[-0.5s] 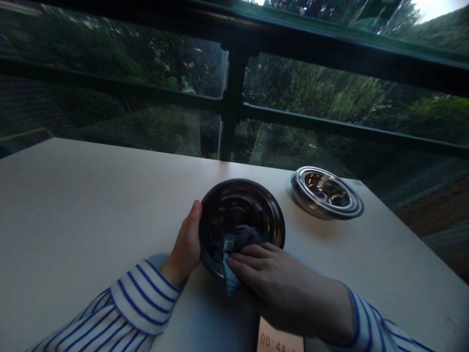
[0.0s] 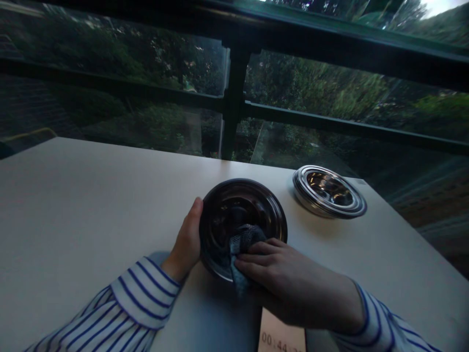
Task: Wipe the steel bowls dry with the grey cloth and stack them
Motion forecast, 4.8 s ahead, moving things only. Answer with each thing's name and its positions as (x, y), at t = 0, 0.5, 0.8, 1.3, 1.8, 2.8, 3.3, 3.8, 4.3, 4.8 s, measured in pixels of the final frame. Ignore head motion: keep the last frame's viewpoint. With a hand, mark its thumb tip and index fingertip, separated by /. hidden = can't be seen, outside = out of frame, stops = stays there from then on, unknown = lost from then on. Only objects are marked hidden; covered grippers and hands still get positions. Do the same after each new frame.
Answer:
grey-blue cloth: (243, 244) (229, 243) (229, 243) (228, 246) (232, 247) (227, 243) (240, 242) (227, 241) (224, 240) (234, 245)
right hand: (246, 293)/(227, 273) (236, 290)/(222, 268) (229, 300)/(216, 262) (233, 289)/(214, 261) (239, 294)/(214, 268) (236, 288)/(215, 261) (241, 289)/(217, 260) (236, 289)/(213, 256) (234, 292)/(213, 256) (236, 292)/(217, 265)

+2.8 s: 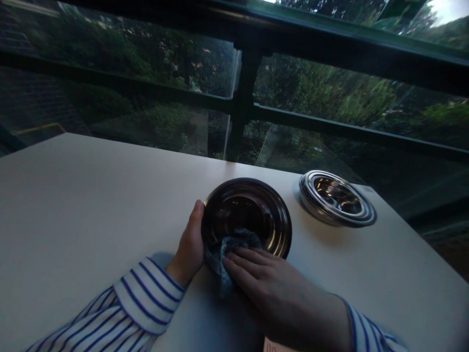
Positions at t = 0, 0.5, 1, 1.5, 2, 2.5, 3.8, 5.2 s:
grey-blue cloth: (232, 246) (245, 246) (231, 244) (229, 243) (239, 248) (232, 245) (233, 246) (247, 247)
right hand: (240, 293)/(219, 264) (245, 295)/(221, 264) (239, 295)/(218, 259) (238, 298)/(217, 259) (240, 298)/(220, 269) (235, 297)/(219, 264) (242, 298)/(223, 267) (245, 298)/(225, 275)

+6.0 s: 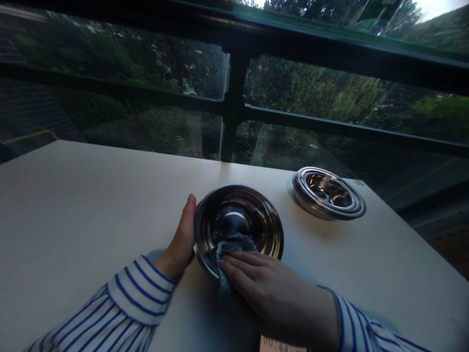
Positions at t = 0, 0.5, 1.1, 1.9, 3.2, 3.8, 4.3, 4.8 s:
round steel bowl: (238, 233) (243, 223) (239, 228) (240, 231) (240, 225) (240, 230) (241, 232) (242, 237)
grey-blue cloth: (232, 248) (226, 237) (237, 244) (238, 249) (231, 242) (225, 245) (231, 248) (234, 267)
left hand: (199, 194)/(229, 194) (205, 206)/(225, 201) (201, 197)/(228, 195) (203, 197)/(226, 194) (203, 200)/(230, 200) (199, 199)/(222, 197) (203, 198)/(229, 198) (206, 199)/(230, 198)
right hand: (234, 299)/(212, 267) (229, 286)/(212, 251) (245, 292)/(223, 269) (245, 298)/(225, 281) (234, 284)/(216, 256) (235, 295)/(214, 264) (240, 300)/(217, 273) (250, 286)/(225, 279)

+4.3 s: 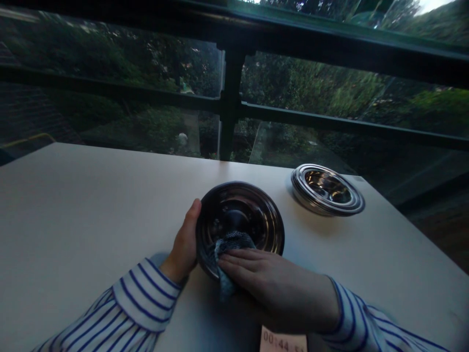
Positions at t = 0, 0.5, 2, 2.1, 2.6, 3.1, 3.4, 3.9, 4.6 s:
round steel bowl: (240, 231) (241, 236) (244, 247) (245, 247) (244, 249) (244, 241) (246, 244) (248, 244) (244, 248)
grey-blue cloth: (230, 246) (234, 266) (224, 235) (219, 243) (217, 246) (223, 226) (221, 234) (218, 238) (216, 242)
left hand: (201, 197)/(227, 197) (204, 199)/(229, 197) (209, 213)/(214, 226) stops
right hand: (240, 298)/(217, 272) (250, 284)/(225, 277) (229, 242)/(223, 241) (227, 257)/(223, 258) (224, 257)/(224, 262) (226, 238)/(224, 239) (226, 242)/(221, 242) (225, 248)/(224, 254) (223, 247)/(221, 247)

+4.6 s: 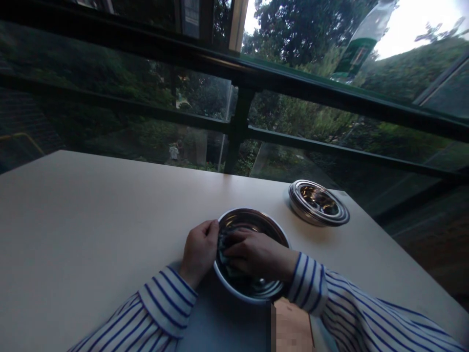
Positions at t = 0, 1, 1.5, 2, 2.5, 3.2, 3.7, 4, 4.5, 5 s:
grey-blue cloth: (225, 250) (238, 235) (223, 247) (230, 235) (236, 255) (225, 238) (241, 237) (230, 231) (252, 249) (229, 250)
right hand: (233, 255)/(230, 256) (239, 247)/(237, 248) (236, 259)/(230, 260) (234, 246)/(225, 245) (250, 266)/(243, 272) (235, 243)/(227, 243) (238, 235)/(232, 235) (238, 238)/(233, 239) (257, 250)/(254, 255) (238, 253)/(234, 254)

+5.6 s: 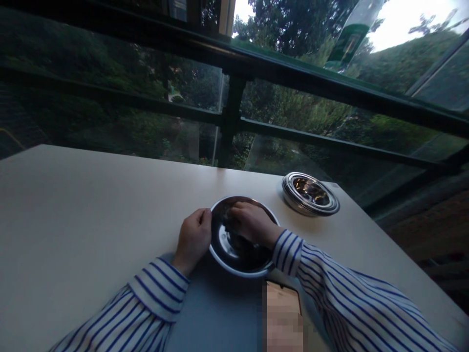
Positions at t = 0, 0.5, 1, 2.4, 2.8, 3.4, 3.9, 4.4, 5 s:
grey-blue cloth: (231, 220) (227, 221) (245, 252) (243, 250) (247, 251) (223, 221) (230, 229) (218, 238) (216, 241)
right hand: (231, 222)/(228, 222) (232, 222)/(226, 221) (259, 256)/(251, 262) (252, 255)/(245, 259) (256, 252)/(251, 257) (231, 223)/(225, 225) (234, 230)/(229, 229) (224, 244)/(219, 248) (224, 245)/(215, 249)

